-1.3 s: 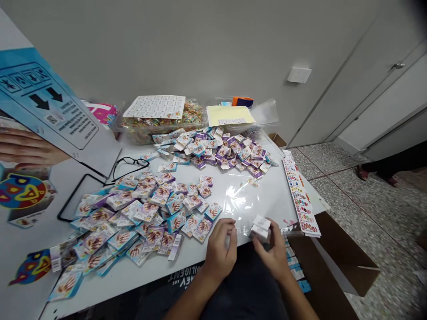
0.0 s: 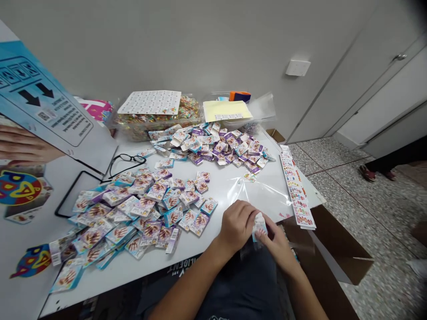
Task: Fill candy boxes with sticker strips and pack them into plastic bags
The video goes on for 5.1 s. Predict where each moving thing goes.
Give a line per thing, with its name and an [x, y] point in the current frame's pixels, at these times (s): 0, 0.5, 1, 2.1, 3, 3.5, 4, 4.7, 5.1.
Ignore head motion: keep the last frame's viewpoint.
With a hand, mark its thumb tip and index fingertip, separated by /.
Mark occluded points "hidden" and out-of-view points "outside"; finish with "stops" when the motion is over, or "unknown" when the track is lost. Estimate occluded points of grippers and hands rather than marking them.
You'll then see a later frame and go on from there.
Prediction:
clear plastic bag: [257, 206] [252, 226] [270, 244] [257, 246] [253, 236] [251, 242] [255, 236] [263, 227] [261, 219]
stack of small candy boxes: [260, 228] [258, 220] [253, 225] [236, 220] [237, 214] [233, 215] [236, 208] [238, 201] [237, 199]
left hand: [255, 212]/[257, 215] [241, 225]/[224, 207] [255, 229]/[250, 212] [242, 214]/[238, 207] [243, 213]/[241, 209] [240, 213]/[238, 202] [236, 208]/[230, 196] [232, 226]/[238, 213] [239, 211]/[236, 194]
right hand: [256, 230]/[255, 212] [259, 229]/[255, 201] [260, 236]/[259, 212] [243, 231]/[243, 215] [240, 224]/[245, 207] [236, 225]/[243, 206] [238, 215]/[240, 201] [242, 209]/[240, 201] [241, 209]/[236, 199]

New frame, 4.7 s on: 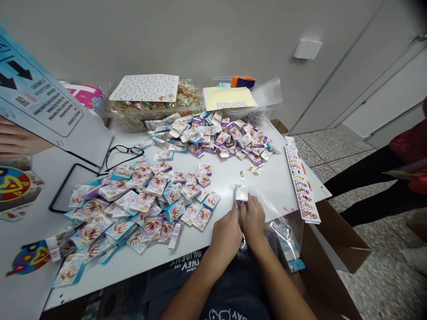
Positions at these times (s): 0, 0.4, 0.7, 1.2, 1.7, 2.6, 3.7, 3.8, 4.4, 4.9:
clear plastic bag: [267, 222] [265, 214] [266, 210] [267, 201] [266, 201] [266, 199] [267, 193] [266, 192] [266, 196] [266, 196]
stack of small candy boxes: [242, 196] [241, 193] [240, 192] [242, 183] [243, 182] [243, 178] stops
stack of small candy boxes: hidden hidden hidden hidden hidden [215, 212] [252, 211] [265, 211] [245, 242] [245, 234]
left hand: [235, 220]/[241, 207] [243, 206]/[240, 188] [252, 211]/[243, 190] [264, 215]/[249, 190] unknown
right hand: [245, 203]/[243, 194] [244, 203]/[239, 193] [241, 202]/[237, 193] [246, 192]/[242, 190] [213, 230]/[214, 207] [210, 216]/[204, 202] [243, 217]/[241, 200] [260, 217]/[257, 200] [241, 260]/[250, 217] [248, 241]/[251, 220]

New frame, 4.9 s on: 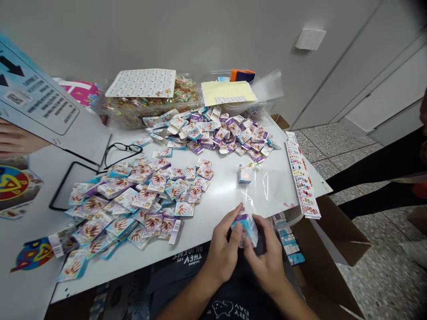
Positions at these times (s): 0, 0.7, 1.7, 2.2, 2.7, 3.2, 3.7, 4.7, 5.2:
clear plastic bag: [265, 192] [268, 189] [262, 186] [259, 193] [257, 194] [259, 198] [256, 202] stops
stack of small candy boxes: [245, 174] [244, 171] [244, 171] [240, 179] stops
stack of small candy boxes: [245, 229] [261, 202] [256, 174] [252, 180] [251, 179] stops
left hand: [239, 221]/[241, 205] [247, 191]/[253, 175] [260, 194]/[255, 176] [267, 207]/[258, 182] [265, 205]/[255, 182] [258, 196]/[256, 184] [219, 190]/[214, 176] unknown
right hand: [248, 237]/[251, 216] [264, 201]/[264, 189] [259, 173]/[255, 172] [253, 187]/[254, 179] [252, 187]/[249, 183] [264, 201]/[262, 203] [245, 260]/[235, 262] unknown

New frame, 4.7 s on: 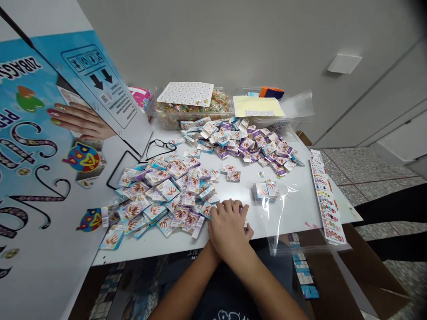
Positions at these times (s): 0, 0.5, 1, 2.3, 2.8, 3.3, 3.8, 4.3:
stack of small candy boxes: hidden [242, 212] [239, 212] [249, 228] [264, 240] [288, 218] [284, 190] [283, 189]

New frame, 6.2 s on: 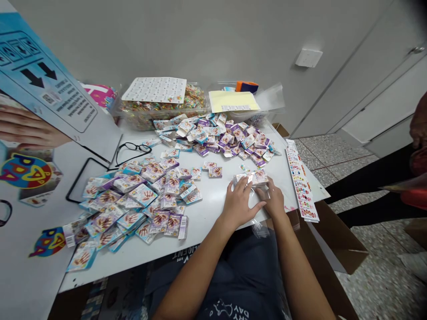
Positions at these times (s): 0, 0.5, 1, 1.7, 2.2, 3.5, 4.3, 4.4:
stack of blue and purple candy boxes: hidden hidden hidden hidden [184, 219] [213, 221] [208, 218] [203, 219]
left hand: [265, 203]/[254, 182] [265, 202]/[254, 181] [269, 204]/[255, 181] [186, 231]/[185, 220] [183, 233]/[178, 227] [198, 219]/[203, 211] [198, 220]/[205, 213] [195, 219]/[200, 212]
right hand: [257, 186]/[263, 177] [253, 187]/[262, 178] [263, 188]/[264, 177] [210, 222]/[200, 207] [197, 211]/[190, 201] [217, 219]/[220, 209] [216, 217]/[212, 215] [204, 226]/[205, 213]

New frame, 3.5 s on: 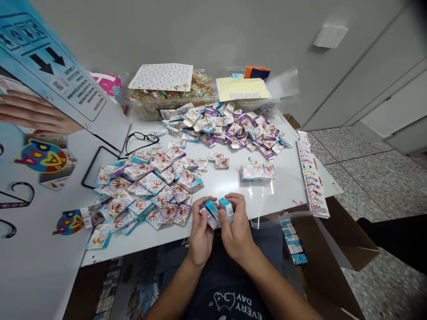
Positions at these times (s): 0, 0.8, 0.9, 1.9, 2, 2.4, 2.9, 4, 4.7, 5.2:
stack of blue and purple candy boxes: [219, 212] [214, 208] [209, 209] [262, 270] [287, 243] [283, 198] [282, 182] [275, 171] stops
left hand: [205, 209]/[209, 201] [205, 209]/[211, 203] [202, 209]/[206, 202] [217, 228]/[231, 211] [244, 234]/[255, 227] [287, 239]/[280, 217] [282, 232]/[279, 214] [279, 235]/[275, 216] [277, 235]/[272, 218] [275, 234]/[273, 217]
right hand: [223, 210]/[227, 200] [222, 207]/[219, 206] [210, 216]/[212, 204] [260, 270]/[259, 237] [292, 250]/[289, 225] [286, 193]/[283, 200] [285, 178]/[284, 181] [274, 173]/[275, 170] [272, 182]/[276, 172] [273, 180]/[277, 173]

